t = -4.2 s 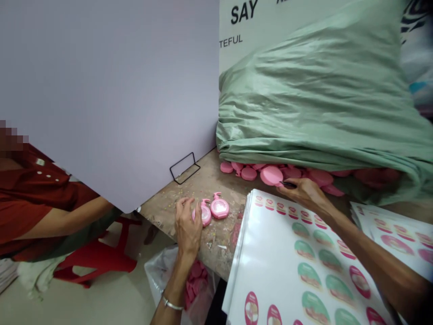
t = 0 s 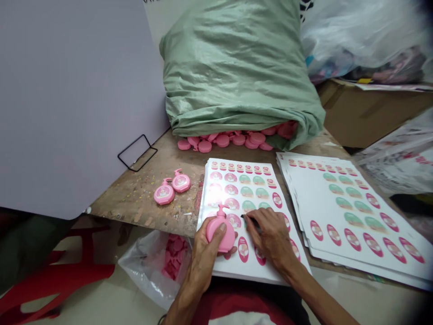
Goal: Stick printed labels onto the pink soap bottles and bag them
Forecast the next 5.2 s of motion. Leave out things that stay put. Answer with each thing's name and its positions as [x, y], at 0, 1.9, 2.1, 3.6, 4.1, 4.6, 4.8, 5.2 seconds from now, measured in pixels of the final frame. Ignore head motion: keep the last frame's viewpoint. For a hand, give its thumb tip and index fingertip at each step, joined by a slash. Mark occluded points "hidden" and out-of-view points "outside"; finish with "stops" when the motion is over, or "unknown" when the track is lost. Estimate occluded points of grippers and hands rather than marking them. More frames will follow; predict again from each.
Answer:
pink soap bottle: [221, 233] hidden [213, 225] [181, 204] stops
pink soap bottle: hidden hidden hidden [202, 146] [204, 149] [196, 207] [193, 215] [201, 237]
small black blade tool: [250, 219] [235, 222] [234, 222] hidden hidden [216, 223] [223, 221] [236, 216]
right hand: [248, 217]/[248, 221] [226, 221]/[221, 214] [225, 221]/[220, 214] [201, 147]/[208, 145] [199, 148]/[208, 149] [206, 200]/[212, 222] [211, 212]/[218, 228] [232, 214]/[235, 216]

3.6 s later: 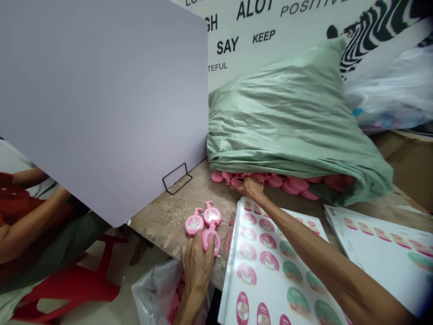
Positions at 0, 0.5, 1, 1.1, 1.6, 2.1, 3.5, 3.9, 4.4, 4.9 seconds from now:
pink soap bottle: [237, 182] [240, 186] [236, 253] [230, 260] [235, 292] [236, 286] [232, 288] [233, 282] stops
small black blade tool: hidden hidden [262, 281] [266, 280] [277, 278] [267, 274] [288, 271] [264, 280] [261, 279] [259, 277]
round pink printed label: hidden hidden hidden hidden [253, 274] [253, 274] [259, 264] [235, 283] stops
left hand: [209, 236]/[206, 231] [205, 238]/[205, 231] [241, 247]/[239, 234] [233, 254]/[229, 237] [245, 278]/[238, 271] [245, 278]/[237, 262] [234, 272]/[233, 258] [213, 253]/[228, 249] [211, 253]/[226, 248] [210, 252]/[226, 248]
right hand: [236, 183]/[242, 182] [235, 184]/[243, 187] [252, 249]/[254, 277] [255, 264]/[260, 288] [271, 273]/[275, 277] [266, 272]/[266, 278] [270, 265]/[274, 270] [249, 279]/[242, 268] [246, 278]/[239, 267] [244, 277]/[238, 268]

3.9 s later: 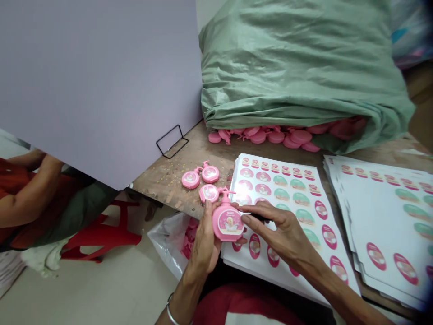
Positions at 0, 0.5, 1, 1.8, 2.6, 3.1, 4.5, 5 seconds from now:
pink soap bottle: [228, 221] [228, 222] [228, 222] [237, 234] [192, 191] stops
small black blade tool: [257, 217] [254, 216] [253, 215] [247, 203] hidden hidden [283, 204] [282, 203]
round pink printed label: [229, 221] [228, 222] [227, 222] [237, 234] [192, 191] stops
left hand: [209, 200]/[224, 198] [208, 200]/[222, 197] [206, 200]/[223, 197] [256, 249]/[248, 225] [187, 187]/[181, 181] [221, 190]/[223, 190] [259, 201]/[257, 199] [260, 200]/[259, 199]
right hand: [242, 217]/[236, 210] [239, 216]/[234, 209] [238, 216]/[233, 210] [231, 220]/[240, 189] [254, 132]/[259, 132] unknown

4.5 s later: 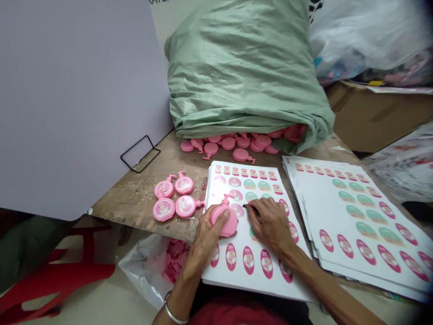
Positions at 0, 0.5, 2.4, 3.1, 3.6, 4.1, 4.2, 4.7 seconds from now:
pink soap bottle: [224, 219] [224, 219] [221, 219] [213, 217] [179, 206] [171, 190] stops
pink soap bottle: [241, 155] [241, 155] [241, 155] [241, 155] [241, 155] [242, 149] [238, 158] [202, 231]
small black blade tool: [252, 209] [251, 207] [242, 215] [244, 195] [251, 167] [258, 150] [260, 155] [236, 200]
left hand: [229, 211]/[229, 208] [230, 210]/[230, 207] [204, 202]/[216, 200] [214, 210]/[214, 203] [178, 194]/[178, 197] [170, 182]/[167, 179] [180, 182]/[179, 178] [207, 220]/[202, 212]
right hand: [250, 206]/[249, 209] [243, 206]/[249, 208] [227, 213]/[224, 209] [225, 207]/[233, 188] [239, 169]/[243, 165] [249, 156]/[253, 153] [246, 163]/[247, 159] [232, 197]/[231, 199]

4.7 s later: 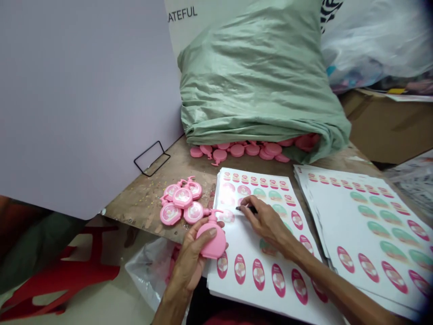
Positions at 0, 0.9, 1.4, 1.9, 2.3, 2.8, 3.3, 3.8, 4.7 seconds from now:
pink soap bottle: [211, 239] [215, 229] [216, 234] [228, 251] [224, 242] [226, 237] [222, 236] [221, 235] [153, 192]
small black blade tool: [246, 209] [243, 214] [247, 211] [249, 216] [251, 221] [253, 228] [249, 228] [246, 226] [213, 161]
round pink printed label: [227, 216] [226, 214] [227, 216] [229, 214] [239, 213] [226, 236] [222, 236] [222, 235] [153, 191]
left hand: [217, 228]/[210, 219] [220, 223]/[215, 211] [220, 227]/[213, 213] [240, 256]/[232, 236] [220, 225]/[221, 218] [212, 217]/[219, 213] [204, 215]/[217, 212] [225, 222]/[221, 213] [146, 184]/[151, 189]
right hand: [242, 206]/[241, 207] [234, 213]/[241, 216] [232, 209]/[243, 214] [233, 204]/[244, 211] [247, 210]/[244, 213] [235, 230]/[232, 226] [231, 229]/[228, 223] [233, 225]/[233, 218] [211, 164]/[214, 161]

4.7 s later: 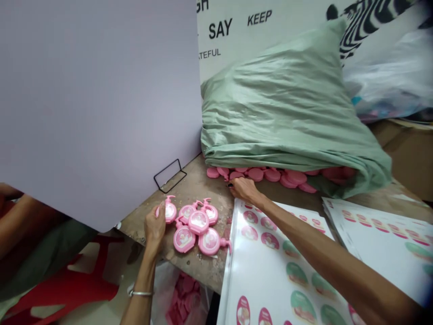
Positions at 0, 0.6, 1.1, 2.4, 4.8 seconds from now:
pink soap bottle: [235, 176] [229, 211] [249, 253] [258, 247] [239, 264]
small black blade tool: [230, 184] [251, 190] [287, 234] [294, 245] [253, 251]
left hand: [163, 203]/[166, 208] [213, 228]/[201, 202] [250, 238]/[250, 236] [261, 234]/[259, 233] [242, 274]/[230, 244]
right hand: [228, 188]/[231, 185] [239, 193]/[251, 204] [283, 231]/[286, 237] [282, 240]/[291, 245] [233, 264]/[240, 236]

